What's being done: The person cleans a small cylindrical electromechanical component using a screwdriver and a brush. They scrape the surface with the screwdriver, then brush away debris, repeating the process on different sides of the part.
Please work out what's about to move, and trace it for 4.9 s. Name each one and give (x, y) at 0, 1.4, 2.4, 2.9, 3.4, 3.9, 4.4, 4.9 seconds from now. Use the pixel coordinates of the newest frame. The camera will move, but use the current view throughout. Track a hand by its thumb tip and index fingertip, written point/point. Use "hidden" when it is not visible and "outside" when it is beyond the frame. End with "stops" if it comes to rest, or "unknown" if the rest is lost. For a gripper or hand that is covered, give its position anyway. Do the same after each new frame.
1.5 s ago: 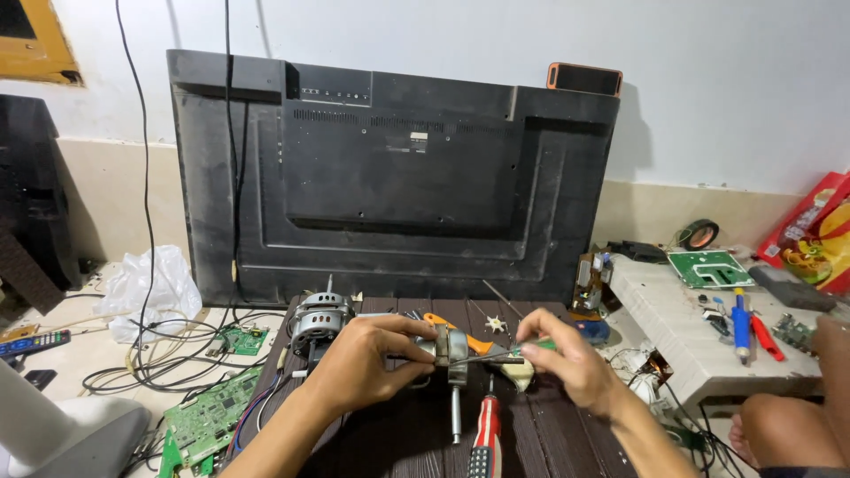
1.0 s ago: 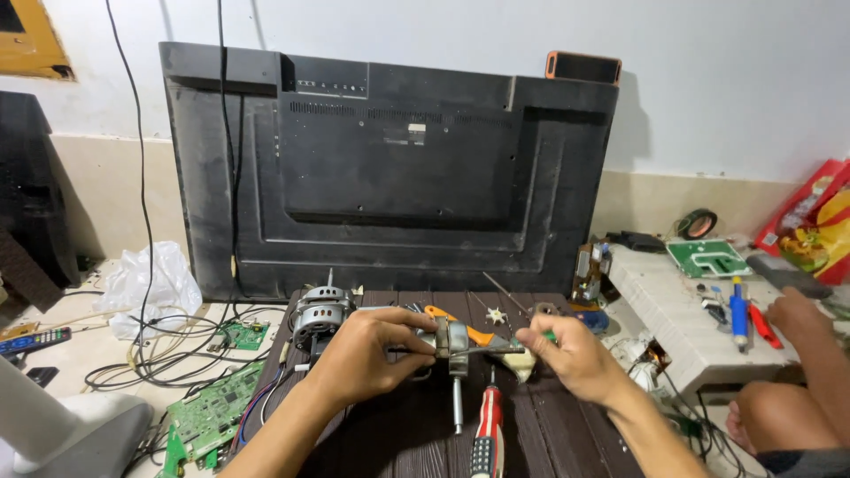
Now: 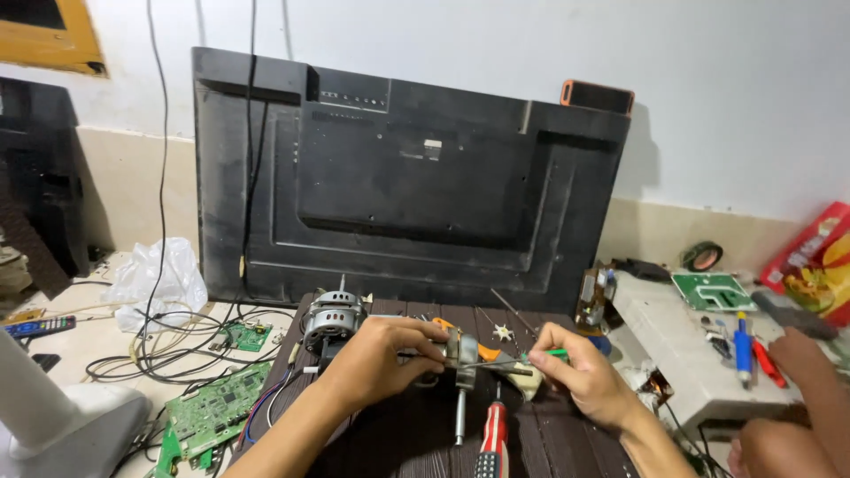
thin green-handled screwdriver: (527, 357) (513, 401) (509, 399) (511, 407) (505, 401) (500, 395) (491, 390) (482, 384)
left hand: (440, 365)/(442, 361) (476, 397)/(454, 329) (466, 380)/(453, 318) (468, 385)/(455, 322) stops
right hand: (535, 356)/(543, 367) (508, 389)/(515, 417) (500, 396)/(488, 409) (501, 405)/(494, 405) (502, 390)/(489, 406) (496, 390)/(483, 387) (489, 399)/(475, 389) (508, 398)/(490, 380)

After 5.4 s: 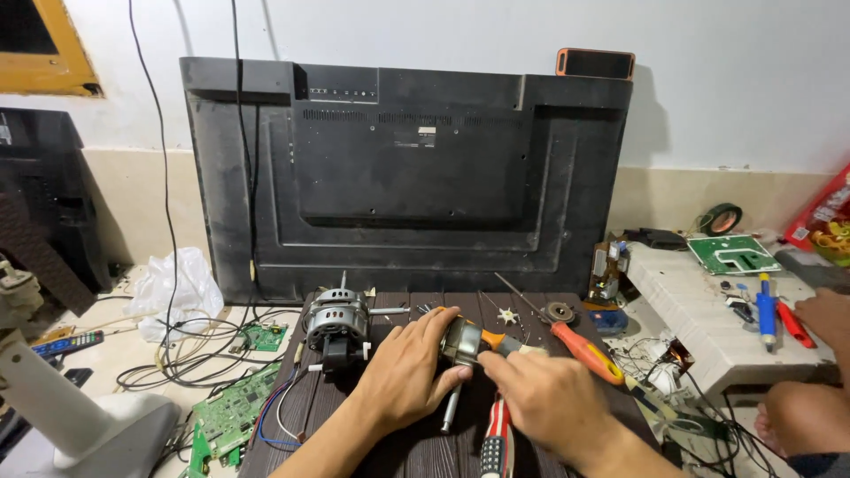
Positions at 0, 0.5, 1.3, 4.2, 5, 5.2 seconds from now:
thin green-handled screwdriver: hidden hidden hidden hidden (504, 395) (474, 423)
left hand: (471, 371)/(452, 312) (469, 369)/(452, 312) (468, 364)/(452, 309) (483, 364)/(444, 287) (478, 365)/(439, 293) (476, 361)/(438, 295)
right hand: (497, 380)/(481, 360) (484, 370)/(489, 376) (480, 360)/(485, 377) (530, 464)/(541, 470) (482, 411)/(514, 429) (469, 446)/(507, 454)

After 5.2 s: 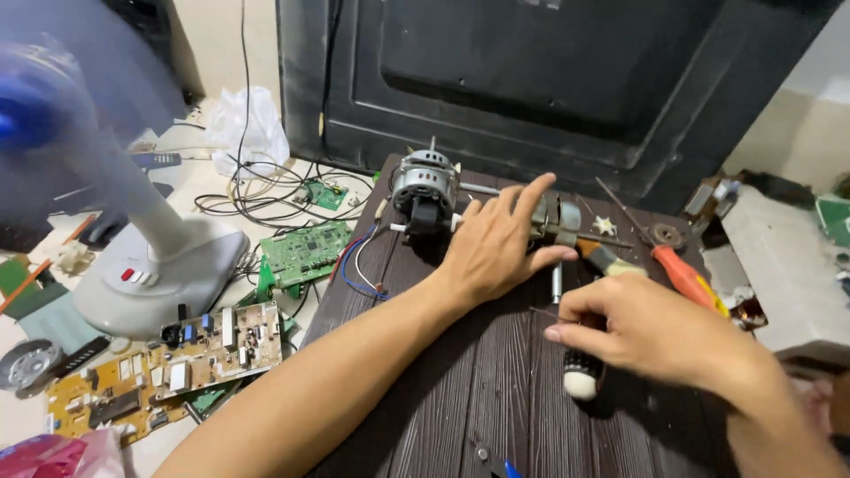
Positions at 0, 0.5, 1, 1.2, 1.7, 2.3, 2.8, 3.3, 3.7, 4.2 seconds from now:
thin green-handled screwdriver: (558, 316) (584, 295) (628, 337) (631, 342) (594, 246) (591, 245) (588, 244) (592, 243) (588, 242) (581, 246)
left hand: (575, 256)/(549, 175) (578, 258)/(549, 173) (575, 255)/(554, 181) (572, 253)/(553, 183) (568, 254)/(556, 182) (563, 255)/(567, 192) (564, 254)/(567, 190) (563, 254)/(566, 189) (562, 248)/(551, 182) (561, 250)/(559, 189)
right hand: (546, 336)/(588, 353) (573, 311)/(588, 322) (576, 310)/(590, 310) (577, 310)/(586, 309) (608, 235)/(583, 220) (587, 244)/(578, 231) (586, 245)/(587, 242) (590, 246)/(593, 243) (592, 241)/(588, 237) (584, 245)/(584, 255)

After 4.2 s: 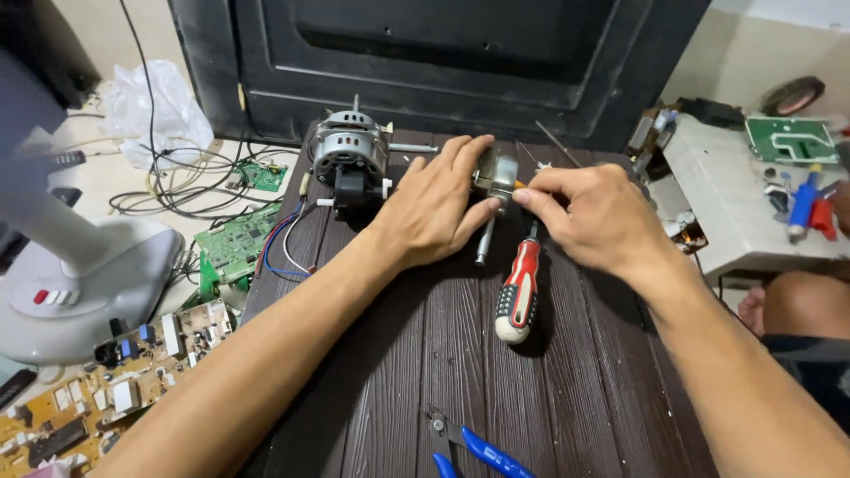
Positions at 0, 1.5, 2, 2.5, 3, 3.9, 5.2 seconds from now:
small grimy metal fan motor: (491, 174) (492, 193) (494, 190) (492, 193) (479, 171) (480, 172) (497, 172)
thin green-handled screwdriver: (518, 193) (559, 237) (555, 222) (564, 219) (582, 176) (555, 194) (590, 164)
left hand: (497, 200)/(489, 134) (463, 218)/(508, 150) (495, 223)/(507, 146) (503, 234)/(505, 146) (507, 209)/(484, 121) (509, 215)/(483, 127) (514, 208)/(483, 119)
right hand: (520, 192)/(522, 202) (534, 219)/(544, 216) (537, 222)/(547, 225) (540, 234)/(556, 226) (562, 180)/(561, 179) (531, 199)/(541, 199) (572, 164)/(577, 174)

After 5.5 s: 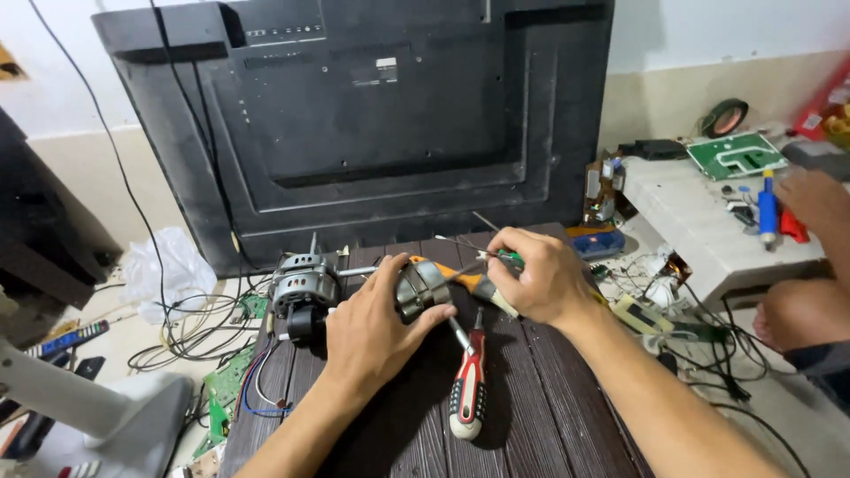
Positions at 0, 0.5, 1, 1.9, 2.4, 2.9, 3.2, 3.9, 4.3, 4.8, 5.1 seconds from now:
small grimy metal fan motor: (420, 289) (417, 302) (414, 292) (401, 300) (409, 310) (398, 302) stops
thin green-handled screwdriver: (493, 254) (510, 267) (518, 295) (534, 354) hidden hidden hidden hidden hidden hidden hidden
orange-handled paintbrush: (467, 280) (467, 280) (469, 277) (485, 229) (493, 313) (438, 339) (461, 355) (462, 362) (445, 382) (449, 383) (454, 359)
left hand: (448, 312)/(404, 254) (416, 287)/(398, 275) (442, 312)/(409, 263) (394, 282)/(392, 255) (384, 267)/(401, 258) (367, 264)/(386, 257) (363, 263)/(389, 257) (354, 263)/(379, 255) stops
right hand: (491, 261)/(493, 260) (506, 273)/(510, 283) (508, 317)/(530, 323) (477, 251)/(491, 229) (424, 315)/(429, 296) (408, 334)/(400, 323) (414, 327)/(397, 316) (416, 341)/(410, 331) (404, 359)/(402, 358) (395, 359)/(398, 362) (401, 341)/(401, 325)

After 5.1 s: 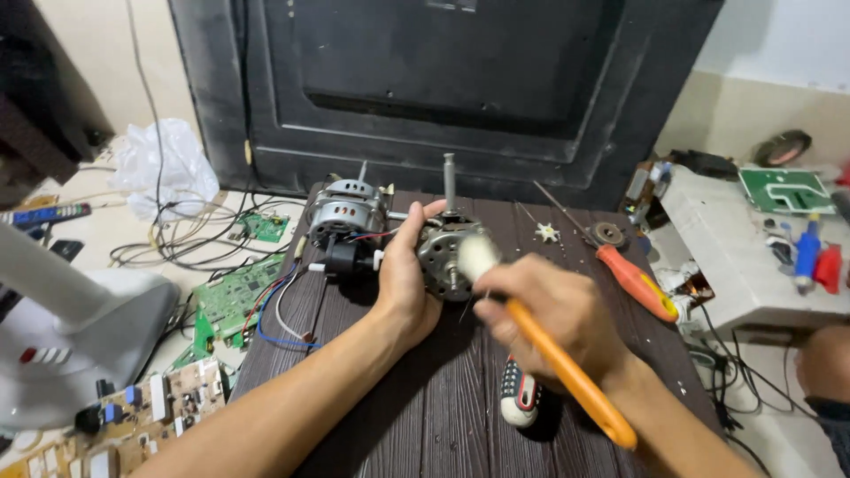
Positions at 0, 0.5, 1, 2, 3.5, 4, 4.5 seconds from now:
orange-handled paintbrush: (545, 341) (532, 356) (550, 357) (578, 314) (551, 344) (565, 342) (583, 350)
left hand: (416, 204)/(445, 203) (418, 206)/(448, 203) (418, 204)/(450, 203) (423, 201)/(453, 201) (429, 202)/(459, 205) stops
right hand: (484, 308)/(486, 289) (470, 331)/(468, 326) (484, 323)/(487, 327) (512, 274)/(513, 260) (496, 308)/(495, 314) (504, 303)/(496, 303) (510, 311)/(508, 317)

